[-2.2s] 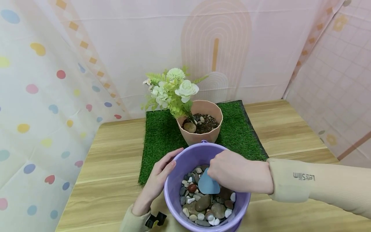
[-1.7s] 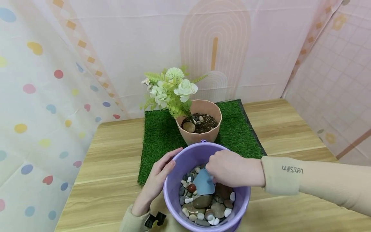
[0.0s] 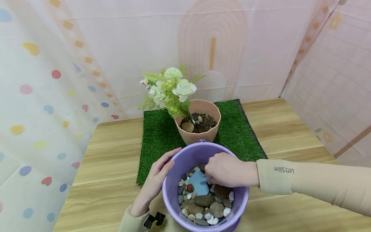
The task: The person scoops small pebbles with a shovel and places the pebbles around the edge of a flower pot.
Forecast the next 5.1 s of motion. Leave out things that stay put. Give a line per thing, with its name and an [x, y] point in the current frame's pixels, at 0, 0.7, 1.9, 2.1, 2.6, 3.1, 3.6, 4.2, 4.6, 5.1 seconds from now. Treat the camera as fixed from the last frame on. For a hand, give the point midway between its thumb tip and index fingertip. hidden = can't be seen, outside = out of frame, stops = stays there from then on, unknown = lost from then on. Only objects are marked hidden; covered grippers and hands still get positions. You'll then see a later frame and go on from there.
light blue plastic shovel: [199, 183] [199, 184] [197, 185] [200, 182] [208, 166] [212, 148] [214, 121] [211, 111] [207, 111] [208, 108]
scoopful of red, white and grey pebbles: [190, 189] [189, 190] [187, 192] [189, 188] [197, 170] [202, 149] [205, 122] [201, 113] [200, 115] [199, 122]
right hand: [201, 180] [201, 183] [201, 180] [204, 176] [215, 163] [220, 146] [218, 121] [210, 112] [207, 113] [214, 107]

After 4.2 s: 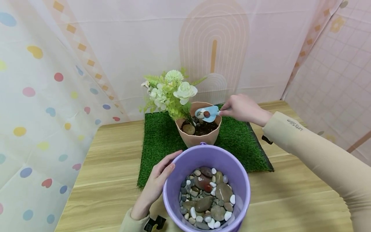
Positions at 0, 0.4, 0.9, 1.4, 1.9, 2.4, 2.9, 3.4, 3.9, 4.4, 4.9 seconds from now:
light blue plastic shovel: [212, 113] [208, 113] [209, 110] [214, 110] [211, 123] [206, 160] [203, 169] [193, 172] [192, 184] [198, 185] [199, 184]
scoopful of red, white and grey pebbles: [202, 115] [201, 117] [200, 124] stops
right hand: [211, 114] [208, 115] [215, 110] [221, 113] [219, 127] [214, 161] [213, 167] [197, 180] [198, 187] [199, 180] [202, 181]

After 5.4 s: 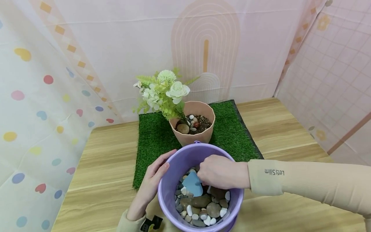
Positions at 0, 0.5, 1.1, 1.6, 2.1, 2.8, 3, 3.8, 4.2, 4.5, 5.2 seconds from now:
light blue plastic shovel: [194, 183] [193, 186] [193, 188] [192, 187] [195, 181] [206, 157] [208, 147] [209, 116] [206, 113] [203, 113] [209, 109]
scoopful of grey and tan pebbles: hidden hidden [183, 195] [180, 193] [182, 188] [193, 159] [195, 148] [197, 115] [196, 113] [197, 117] [199, 120]
right hand: [199, 180] [197, 184] [194, 187] [193, 184] [199, 175] [214, 154] [215, 146] [210, 118] [203, 114] [204, 114] [214, 111]

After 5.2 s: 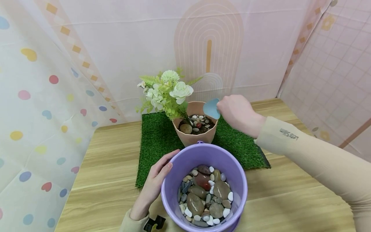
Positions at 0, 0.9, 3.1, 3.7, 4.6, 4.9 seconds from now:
light blue plastic shovel: [212, 109] [211, 147] [217, 189] [207, 186] [210, 190] [209, 193]
right hand: [217, 111] [218, 148] [213, 181] [217, 190] [213, 183] [212, 186]

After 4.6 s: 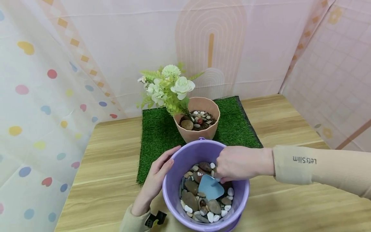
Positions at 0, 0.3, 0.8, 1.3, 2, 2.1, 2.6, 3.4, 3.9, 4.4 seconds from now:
light blue plastic shovel: [211, 187] [210, 190] [207, 189] [210, 194] [211, 195] [210, 195] [208, 196] [206, 196] [208, 179] [215, 135]
scoopful of brown and beige pebbles: hidden hidden hidden [202, 204] [202, 208] [202, 207] [199, 207] [195, 207] [197, 187] [203, 138]
right hand: [214, 180] [213, 183] [210, 182] [212, 186] [214, 185] [214, 185] [208, 188] [208, 184] [214, 169] [222, 133]

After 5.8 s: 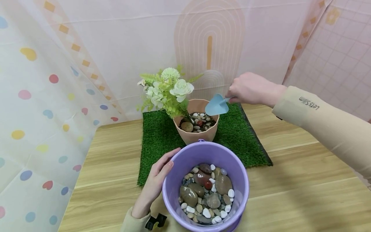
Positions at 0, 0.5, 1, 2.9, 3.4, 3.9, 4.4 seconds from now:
light blue plastic shovel: [218, 104] [216, 106] [214, 138] hidden hidden [223, 192] [221, 199]
right hand: [224, 104] [222, 108] [222, 134] [208, 190] unknown

